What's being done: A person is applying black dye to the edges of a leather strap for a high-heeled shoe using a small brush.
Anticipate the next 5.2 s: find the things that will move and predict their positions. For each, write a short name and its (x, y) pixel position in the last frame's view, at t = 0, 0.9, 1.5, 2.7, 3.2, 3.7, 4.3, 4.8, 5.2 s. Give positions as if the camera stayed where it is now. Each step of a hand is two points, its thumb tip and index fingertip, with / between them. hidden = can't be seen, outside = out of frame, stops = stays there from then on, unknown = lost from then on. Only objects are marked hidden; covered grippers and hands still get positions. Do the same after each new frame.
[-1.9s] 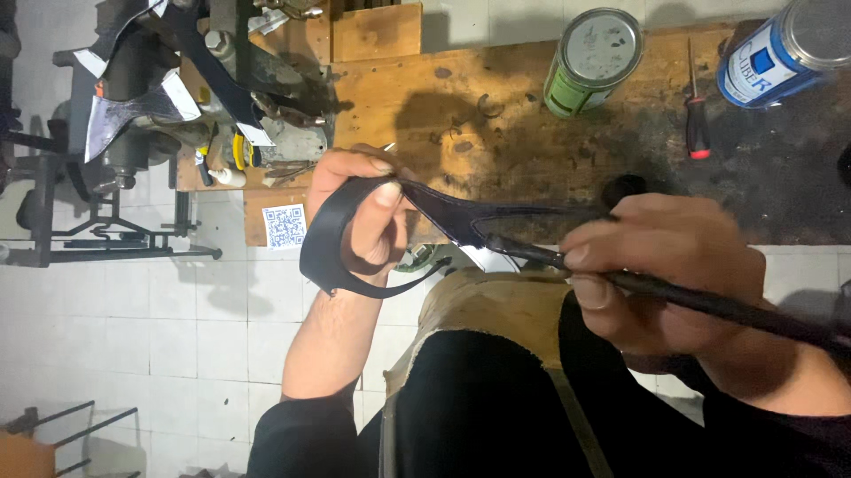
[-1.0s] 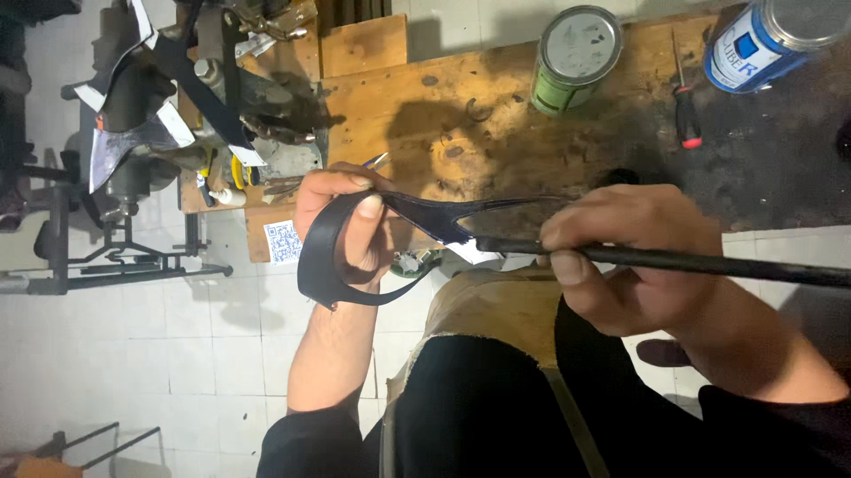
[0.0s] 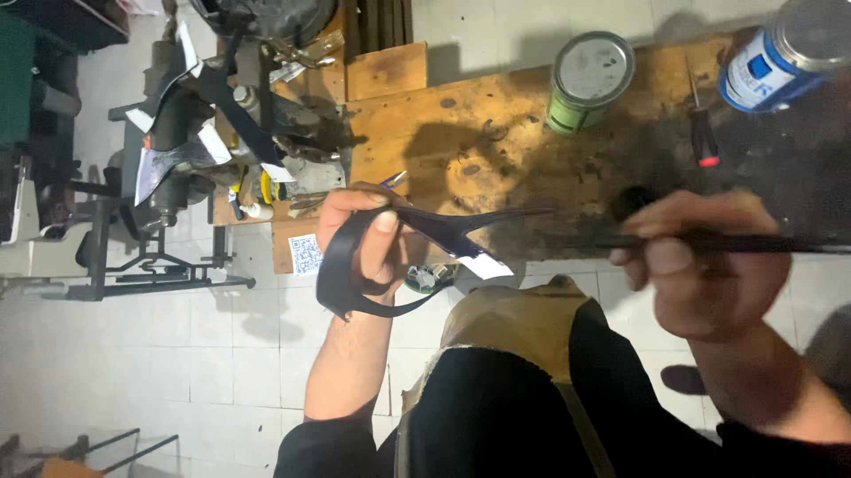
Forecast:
black leather shoe strap with white tabs: (375, 212) (383, 219) (375, 242) (345, 236) (330, 221) (323, 193) (311, 223) (354, 222) (390, 226)
long black paintbrush: (718, 243) (551, 271) (503, 252) (439, 287) (786, 228) (758, 205) (695, 202) (719, 197) (624, 298)
left hand: (389, 214)/(378, 206) (397, 224)/(387, 213) (395, 236)/(378, 222) (330, 235)/(332, 223) (300, 209)/(321, 192) (287, 188)/(291, 170) (280, 224)/(272, 201) (338, 221)/(328, 221) (367, 225)/(368, 218)
right hand: (653, 237)/(639, 236) (487, 259)/(493, 223) (459, 208)/(465, 232) (382, 247)/(367, 188) (734, 198)/(732, 183) (722, 205)/(722, 200) (658, 201)/(655, 201) (675, 191)/(672, 190) (587, 272)/(571, 266)

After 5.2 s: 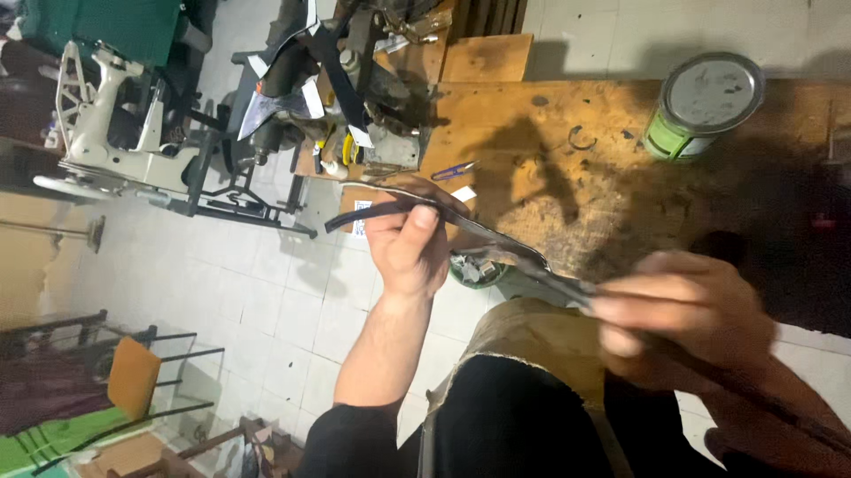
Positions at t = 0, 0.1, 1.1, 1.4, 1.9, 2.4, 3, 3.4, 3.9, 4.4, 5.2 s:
black leather shoe strap with white tabs: (449, 216) (451, 218) (469, 218) (471, 216) (482, 220) (487, 224) (491, 226) (491, 224) (492, 224) (480, 216) (469, 207)
long black paintbrush: (672, 349) (664, 349) (640, 330) (646, 334) (652, 338) (660, 345) (667, 340) (664, 340) (665, 336) (659, 339) (664, 328)
left hand: (429, 211)/(432, 204) (430, 212)/(433, 206) (450, 213)/(452, 201) (461, 214)/(460, 200) (469, 220)/(464, 211) (476, 224)/(470, 218) (479, 226)/(471, 225) (479, 224)/(465, 225) (478, 221)/(465, 221) (460, 211)/(453, 207) (459, 191)/(445, 181)
right hand: (638, 312)/(622, 301) (588, 312)/(581, 294) (559, 285)/(549, 263) (554, 268)/(544, 252) (558, 265)/(544, 249) (565, 271)/(551, 255) (572, 270)/(560, 252) (569, 273)/(560, 253) (566, 269)/(559, 253) (572, 277)/(569, 264) (573, 277)/(576, 264)

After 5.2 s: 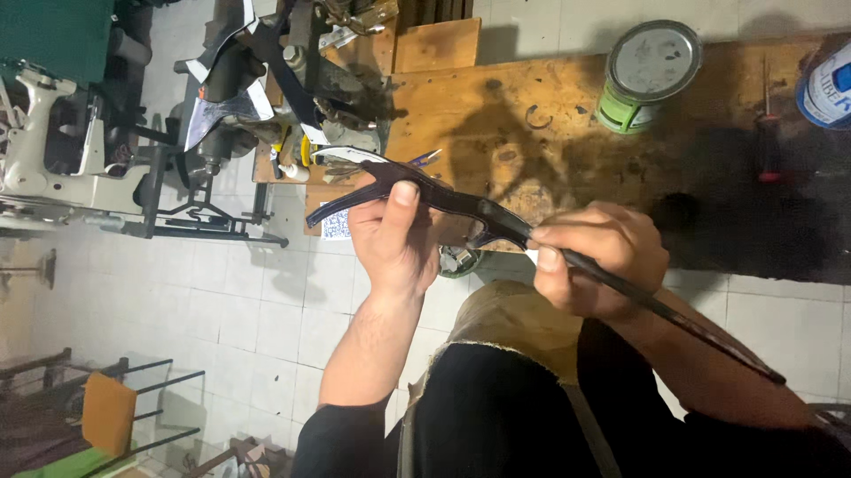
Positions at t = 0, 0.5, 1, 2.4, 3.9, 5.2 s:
black leather shoe strap with white tabs: (428, 193) (426, 194) (420, 184) (425, 183) (410, 188) (409, 195)
long black paintbrush: (628, 289) (638, 276) (585, 262) (734, 249) (713, 263) (625, 285)
left hand: (416, 177)/(401, 168) (411, 176)/(398, 171) (395, 170)/(387, 166) (455, 208)/(444, 199) (457, 202)/(450, 196) (463, 209)/(458, 204)
right hand: (537, 251)/(539, 238) (550, 239)/(547, 228) (519, 258)/(527, 202) (697, 218)/(680, 190) (684, 254)/(664, 263) (541, 245)/(540, 236)

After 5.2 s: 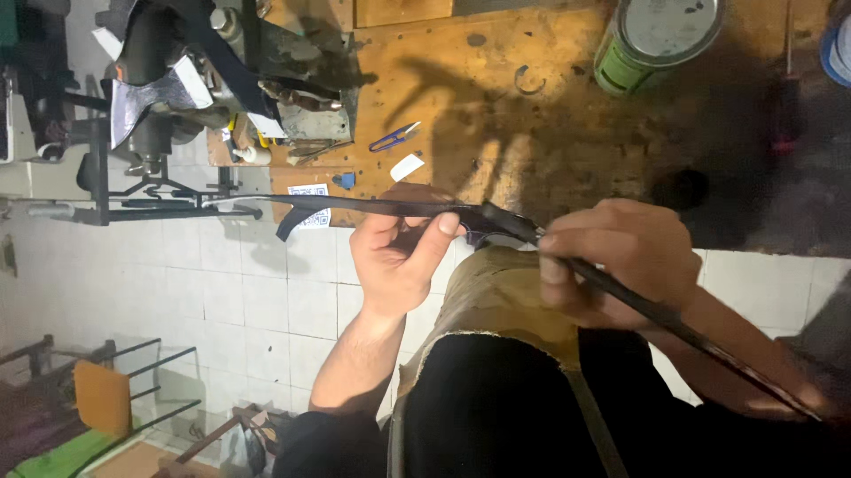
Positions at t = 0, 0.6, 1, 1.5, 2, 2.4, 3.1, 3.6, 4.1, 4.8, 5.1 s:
black leather shoe strap with white tabs: (386, 206) (390, 211) (393, 207) (392, 206) (384, 204) (385, 202) (386, 202) (385, 198) (395, 197) (407, 193) (414, 191)
long black paintbrush: (645, 308) (631, 311) (620, 317) (614, 315) (666, 317) (696, 320) (709, 315) (706, 310) (691, 319) (636, 310) (628, 294)
left hand: (452, 218)/(445, 212) (461, 216)/(458, 218) (465, 215)/(461, 221) (465, 213)/(465, 218) (448, 207)/(442, 206) (442, 208)/(429, 196) (443, 206)/(429, 193) (440, 203)/(428, 195) (461, 210)/(451, 200) (476, 215)/(465, 219) (476, 214)/(461, 223)
right hand: (544, 258)/(543, 247) (535, 261)/(534, 246) (522, 259)/(522, 245) (514, 261)/(512, 241) (570, 261)/(569, 252) (574, 259)/(569, 248) (591, 253)/(588, 244) (581, 250)/(577, 241) (556, 253)/(560, 237) (498, 248)/(498, 235) (494, 243)/(494, 230)

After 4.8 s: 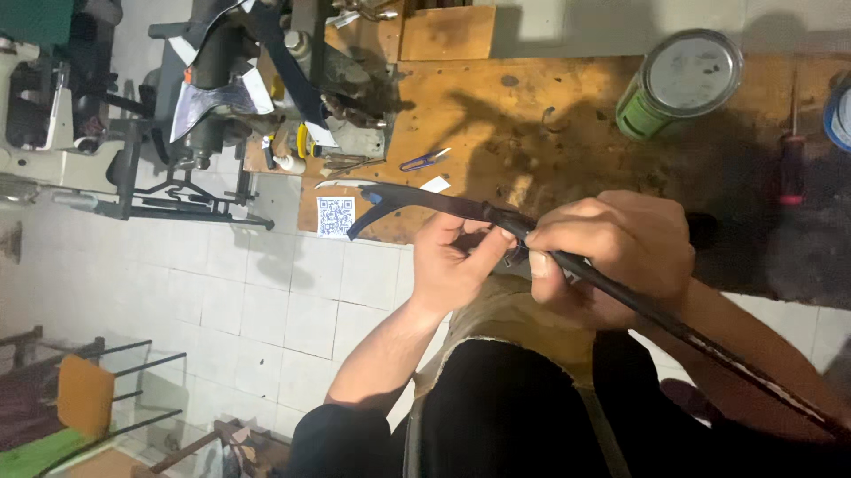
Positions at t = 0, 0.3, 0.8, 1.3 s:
black leather shoe strap with white tabs: (445, 203) (453, 202) (472, 200) (458, 180)
long black paintbrush: (658, 316) (651, 304) (631, 276) (616, 196)
left hand: (507, 229)/(496, 231) (507, 227)/(493, 235) (511, 237)/(507, 235) (488, 205)/(468, 219)
right hand: (534, 253)/(533, 243) (528, 250)/(527, 240) (495, 228)/(499, 220) (552, 191)/(567, 136)

